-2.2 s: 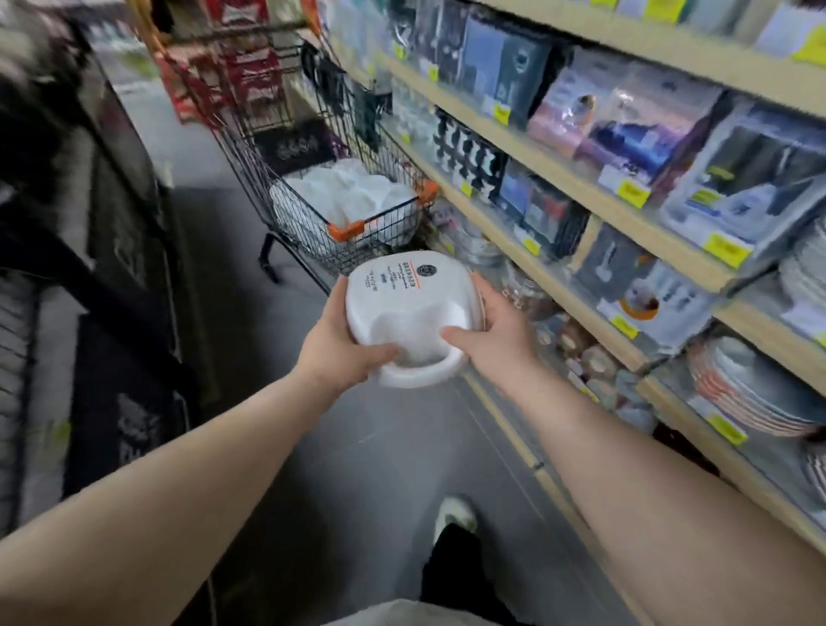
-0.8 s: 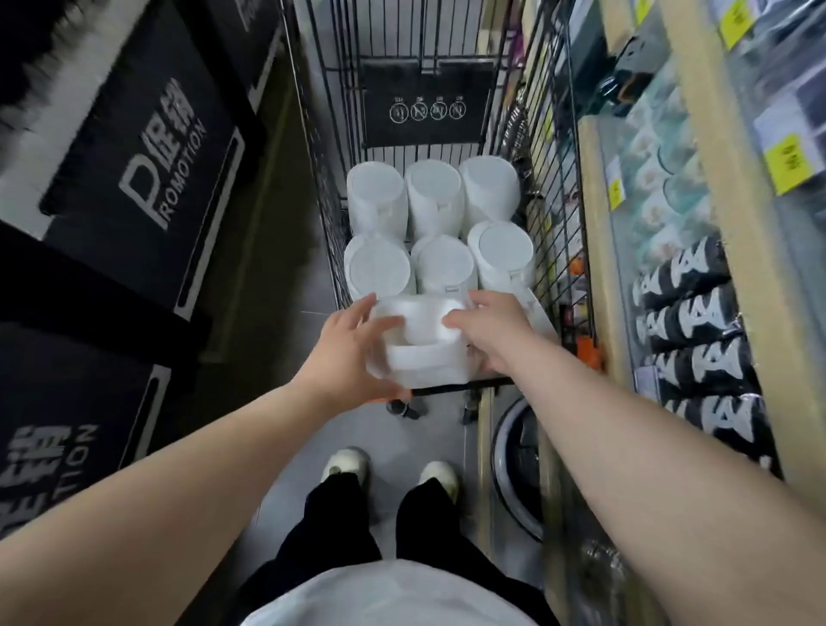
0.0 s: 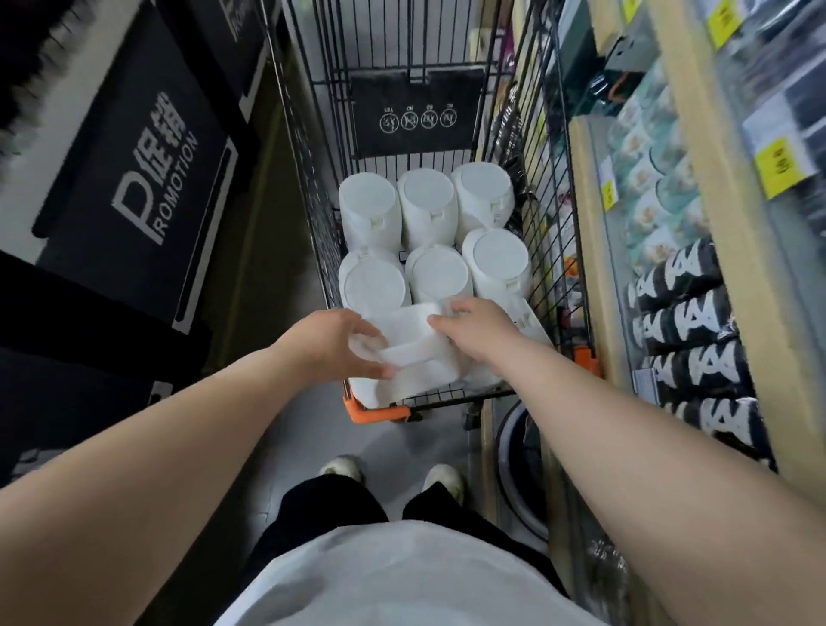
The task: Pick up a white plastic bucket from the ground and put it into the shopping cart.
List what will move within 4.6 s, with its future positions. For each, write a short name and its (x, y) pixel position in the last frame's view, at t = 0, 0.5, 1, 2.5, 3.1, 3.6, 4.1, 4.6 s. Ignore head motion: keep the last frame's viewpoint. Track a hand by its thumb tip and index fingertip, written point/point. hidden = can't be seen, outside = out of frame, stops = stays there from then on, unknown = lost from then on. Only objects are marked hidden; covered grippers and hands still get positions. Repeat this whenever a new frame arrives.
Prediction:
left hand: (394, 374)/(382, 334) (440, 370)/(458, 340) outside unknown
right hand: (430, 313)/(448, 297) (487, 377)/(515, 368) outside unknown

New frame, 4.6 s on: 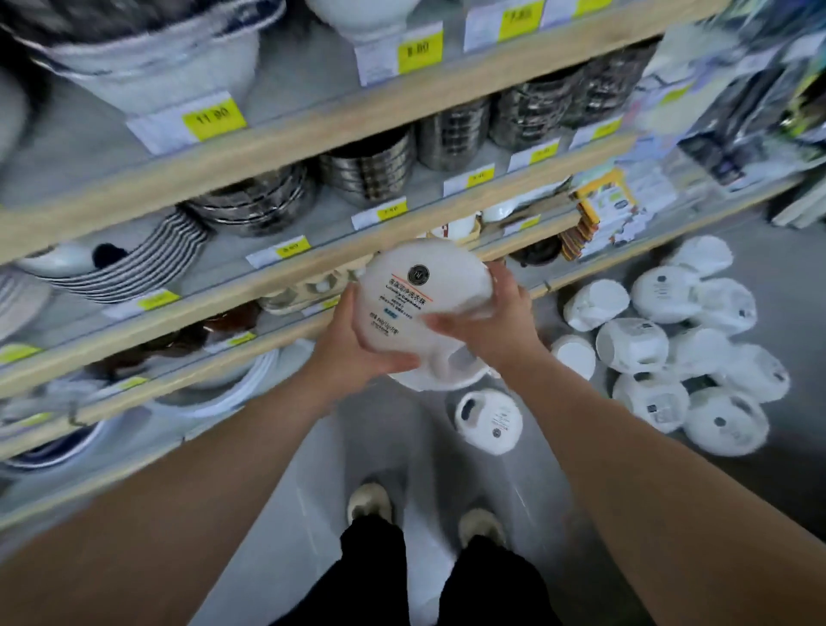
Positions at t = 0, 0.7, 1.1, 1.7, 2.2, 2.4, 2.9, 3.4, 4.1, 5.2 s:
white plastic bucket: (426, 311) outside hidden hidden hidden hidden hidden outside outside hidden
left hand: (422, 363)/(368, 279) outside unknown
right hand: (425, 317)/(479, 261) outside unknown

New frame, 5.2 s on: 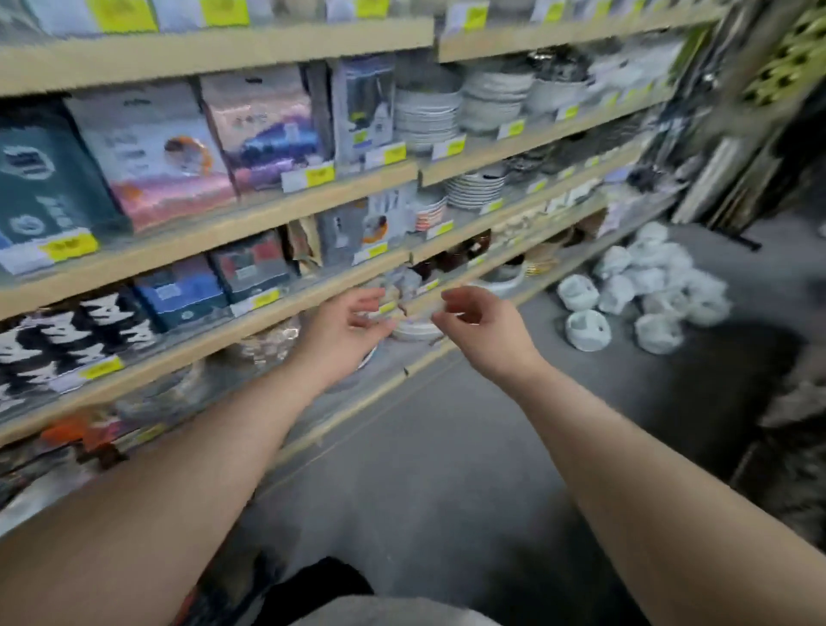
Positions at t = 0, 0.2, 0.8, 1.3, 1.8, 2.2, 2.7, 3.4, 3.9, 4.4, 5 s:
white plastic bucket: (589, 330) (589, 330) (589, 330) (589, 330) (589, 330) (589, 330) (590, 329) (634, 262) (675, 168) (691, 139) (658, 190)
left hand: (392, 325)/(384, 298) (497, 289)/(493, 266) (636, 225)/(637, 216) (672, 211)/(672, 201) (648, 235)/(643, 231) (604, 310)/(597, 301) (588, 346)/(585, 314) (632, 265)/(625, 250) (681, 163)/(664, 152) (685, 138)/(669, 122) (668, 187)/(619, 198)
right hand: (431, 311)/(437, 296) (542, 283)/(545, 273) (687, 239)/(692, 239) (717, 214)/(717, 216) (676, 240)/(677, 242) (622, 319)/(624, 312) (597, 349)/(612, 323) (643, 257)/(646, 255) (687, 160)/(689, 161) (696, 125)/(687, 123) (639, 178)/(605, 169)

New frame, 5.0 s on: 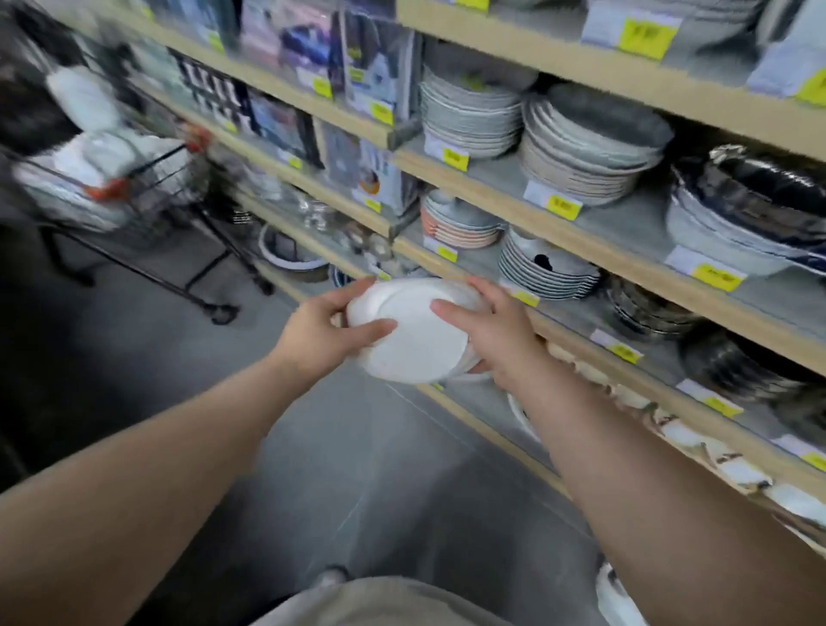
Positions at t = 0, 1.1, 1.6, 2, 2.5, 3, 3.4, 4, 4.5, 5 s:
white plastic bucket: (416, 330) outside outside outside outside outside outside hidden hidden hidden
left hand: (395, 322)/(375, 281) outside outside outside (7, 99)/(5, 81) (12, 91)/(15, 75) (35, 49)/(52, 43) (150, 144)/(168, 135) (312, 257)/(343, 261) (492, 476)/(526, 480)
right hand: (430, 299)/(458, 271) outside outside outside/(13, 65) (24, 85)/(60, 88) (27, 86)/(57, 94) (54, 69)/(73, 73) (144, 151)/(167, 158) (298, 286)/(320, 301) (491, 571)/(518, 591)

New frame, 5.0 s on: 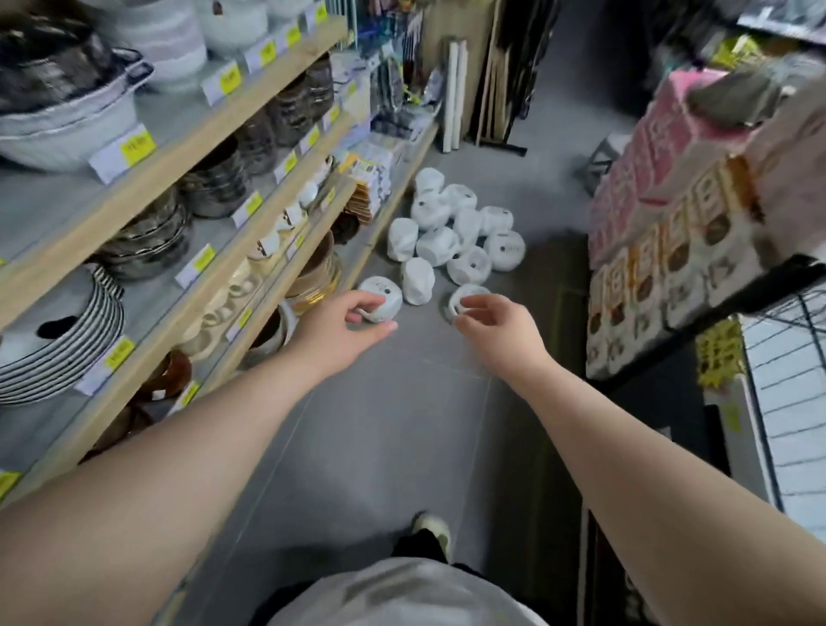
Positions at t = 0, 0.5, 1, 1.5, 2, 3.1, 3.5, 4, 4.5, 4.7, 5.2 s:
white plastic bucket: (379, 297) (379, 297) (379, 297) (379, 297) (376, 297) (374, 147) (354, 130) (328, 243) outside outside hidden
left hand: (395, 320)/(389, 296) (413, 215)/(404, 206) (399, 206)/(386, 203) (391, 290)/(372, 280) (388, 317)/(362, 291) (391, 143)/(347, 131) (376, 128)/(318, 111) (360, 232)/(296, 262) outside unknown
right hand: (459, 314)/(460, 300) (458, 198)/(457, 195) (429, 194)/(427, 194) (401, 280)/(398, 272) (388, 310)/(389, 280) (381, 129)/(375, 120) (357, 95)/(337, 88) (312, 211)/(256, 209) outside unknown

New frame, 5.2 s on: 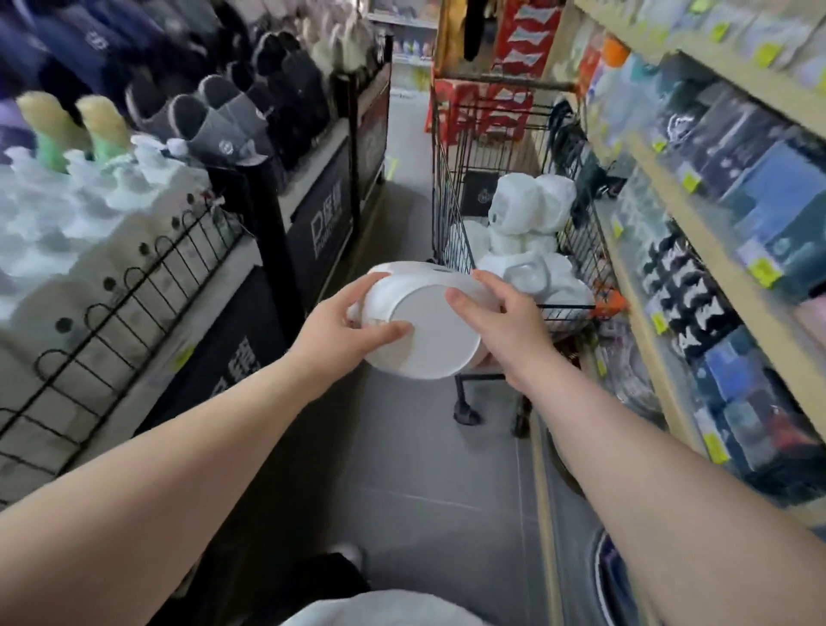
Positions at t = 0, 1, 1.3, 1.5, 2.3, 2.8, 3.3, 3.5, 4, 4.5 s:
white plastic bucket: (425, 319) (471, 141) (479, 148) (481, 163) (476, 181) (476, 181) hidden hidden hidden hidden
left hand: (410, 321)/(391, 268) (465, 132)/(468, 114) (474, 143)/(483, 129) (471, 158)/(489, 148) (490, 163)/(498, 168) (549, 206)/(562, 211) (615, 475)/(642, 492) outside unknown
right hand: (446, 287)/(469, 268) (491, 128)/(507, 139) (496, 134)/(511, 153) (497, 151)/(509, 174) (505, 171)/(511, 176) (542, 233)/(554, 243) (566, 529)/(575, 561) outside unknown

